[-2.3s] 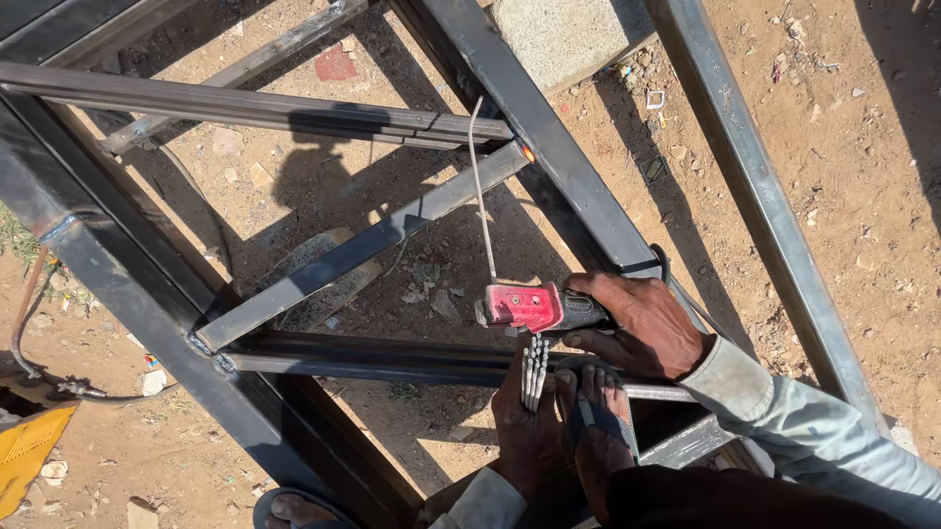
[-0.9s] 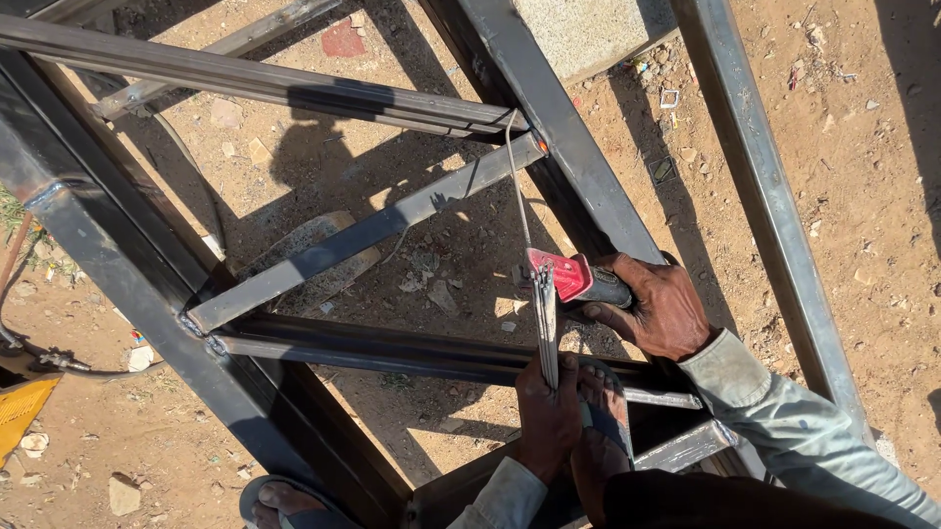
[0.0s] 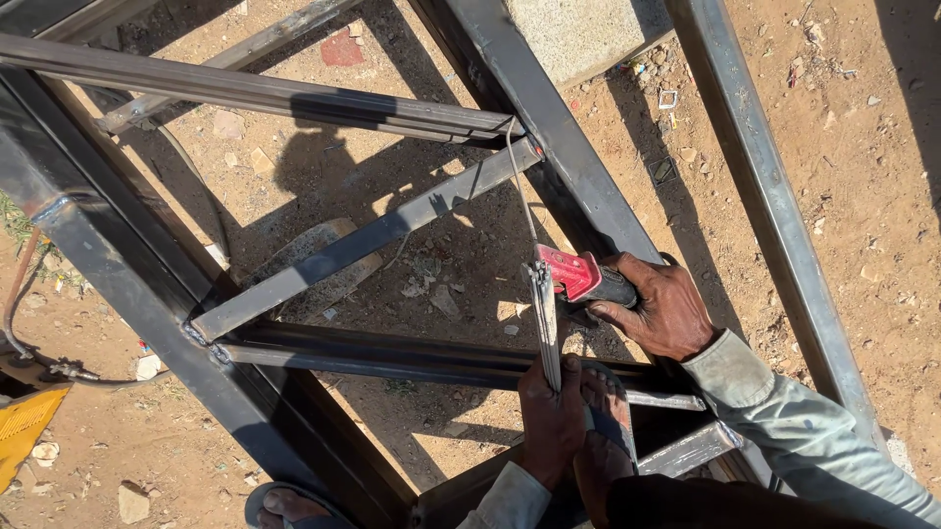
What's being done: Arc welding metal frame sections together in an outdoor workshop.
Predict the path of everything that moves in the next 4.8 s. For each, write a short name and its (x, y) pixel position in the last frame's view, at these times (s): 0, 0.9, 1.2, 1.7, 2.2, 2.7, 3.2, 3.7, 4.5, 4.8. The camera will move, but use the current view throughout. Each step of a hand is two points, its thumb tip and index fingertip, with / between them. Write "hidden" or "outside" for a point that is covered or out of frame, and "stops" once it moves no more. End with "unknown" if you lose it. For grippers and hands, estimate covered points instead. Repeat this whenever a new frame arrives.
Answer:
red and black electrode holder with clamped rod: (595, 279) (664, 253) (605, 274) (609, 269) (594, 282) (626, 261) (691, 168) (596, 272) (629, 244) (578, 259)
bundle of grey welding rods: (547, 335) (583, 311) (535, 336) (533, 333) (534, 333) (538, 329) (481, 299) (490, 338) (512, 326) (510, 326)
left hand: (576, 353)/(577, 327) (602, 347)/(603, 311) (569, 344)/(577, 308) (563, 343)/(578, 308) (563, 340)/(576, 312) (567, 332)/(590, 311) (511, 296)/(538, 259) (512, 326)/(541, 308) (535, 321)/(569, 305) (529, 315)/(561, 301)
right hand: (590, 310)/(608, 276) (666, 274)/(650, 267) (598, 302)/(621, 273) (603, 296)/(623, 273) (593, 307)/(617, 274) (622, 288)/(629, 265) (703, 163)/(663, 185) (592, 306)/(614, 267) (617, 269)/(619, 237) (593, 292)/(616, 252)

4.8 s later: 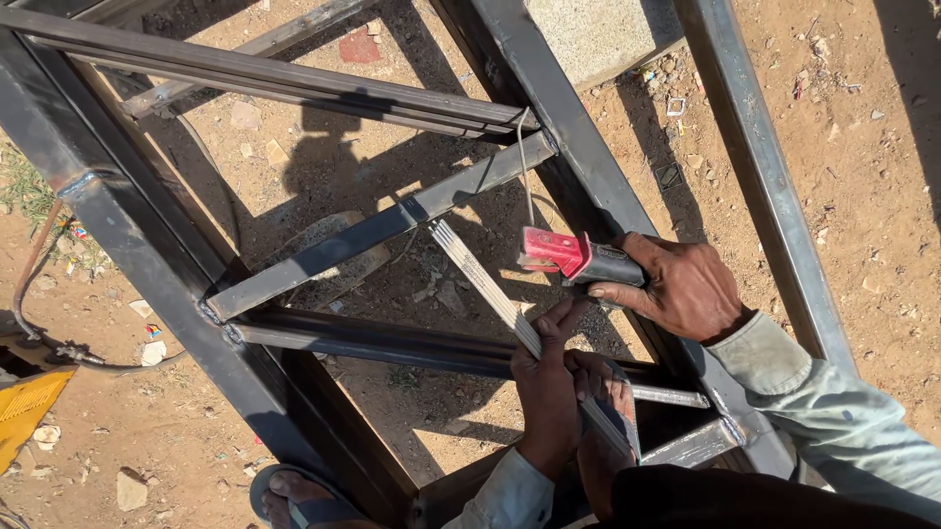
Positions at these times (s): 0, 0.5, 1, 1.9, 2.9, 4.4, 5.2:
red and black electrode holder with clamped rod: (588, 262) hidden hidden (597, 279) (673, 243) (615, 271) (601, 272)
bundle of grey welding rods: (520, 326) (428, 279) (419, 239) (523, 337) (535, 319) (529, 326) (528, 328)
left hand: (540, 316)/(572, 303) (465, 272)/(494, 260) (446, 228)/(475, 216) (557, 333)/(557, 303) (572, 320)/(586, 292) (561, 321)/(576, 299) (557, 320)/(579, 313)

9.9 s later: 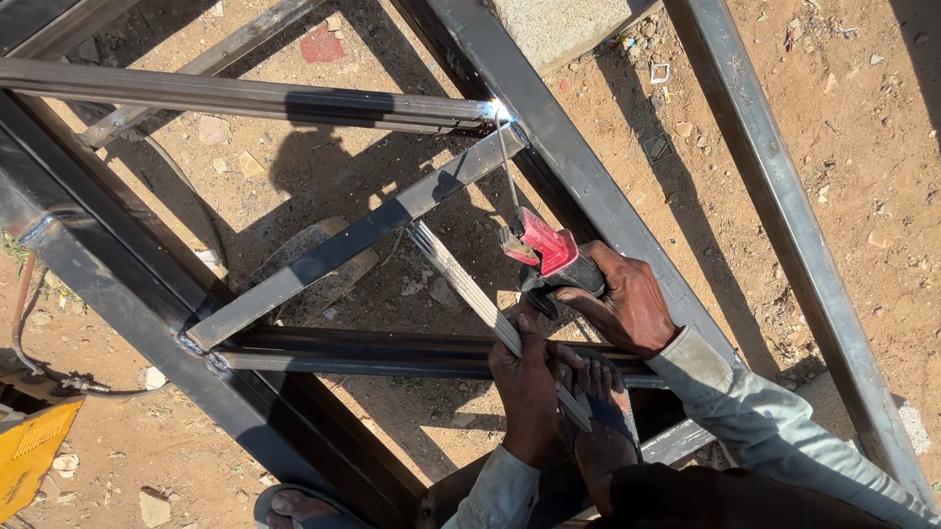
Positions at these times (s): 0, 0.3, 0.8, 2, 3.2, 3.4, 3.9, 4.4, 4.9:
red and black electrode holder with clamped rod: (566, 263) (565, 263) (564, 261) (566, 260) (542, 263) (540, 262) (540, 262) (542, 261) (539, 277)

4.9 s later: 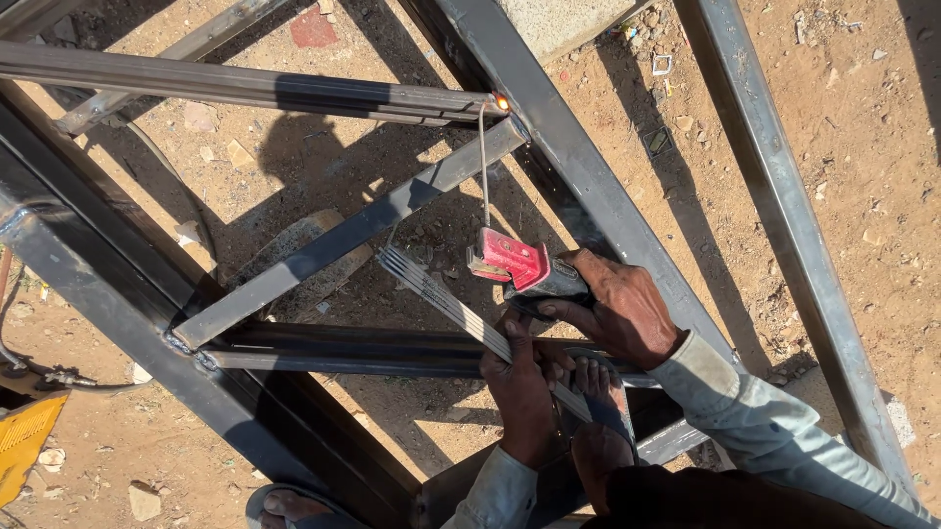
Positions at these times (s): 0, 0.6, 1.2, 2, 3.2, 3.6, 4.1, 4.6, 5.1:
red and black electrode holder with clamped rod: (538, 272) (540, 257) (537, 255) (525, 266) (517, 248) (515, 248) (684, 183) (662, 189) (709, 135)
bundle of grey welding rods: (482, 331) (487, 316) (486, 316) (471, 326) (472, 312) (471, 311) outside outside outside
left hand: (511, 316)/(536, 298) (511, 309)/(530, 291) (512, 308)/(533, 294) (503, 312)/(529, 295) (499, 304)/(524, 284) (497, 304)/(520, 288) outside/(70, 278) outside outside
right hand: (545, 309)/(560, 265) (545, 298)/(569, 261) (542, 297)/(569, 261) (542, 303)/(556, 262) (534, 288)/(557, 259) (532, 287)/(554, 256) (703, 231)/(628, 211) (681, 217)/(637, 211) (691, 202)/(698, 169)

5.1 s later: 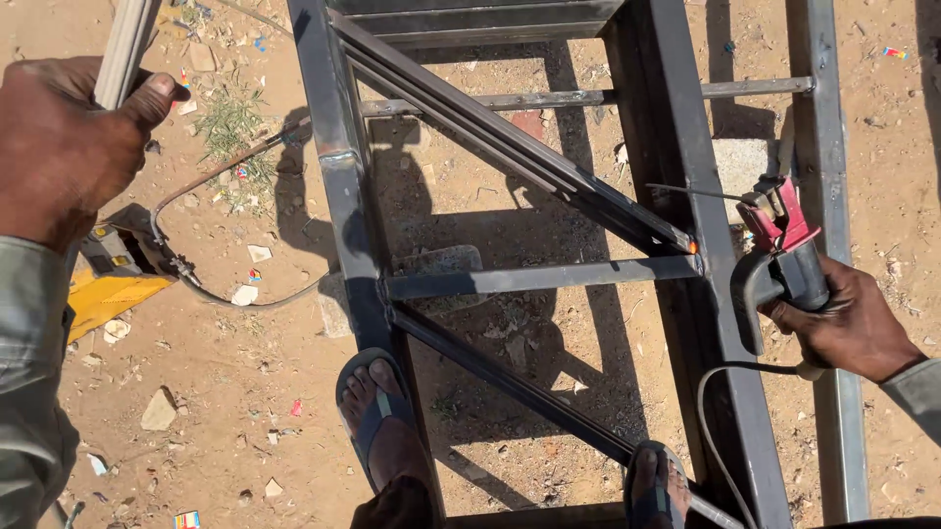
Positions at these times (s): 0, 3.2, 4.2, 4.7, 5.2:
red and black electrode holder with clamped rod: (795, 262) outside (623, 99) (613, 140) (579, 200)
bundle of grey welding rods: (118, 73) hidden (239, 288) (414, 287) (464, 286)
right hand: (768, 308)/(779, 286) (715, 47)/outside (618, 165)/(635, 82) (582, 173)/(593, 138) (594, 206)/(571, 211)

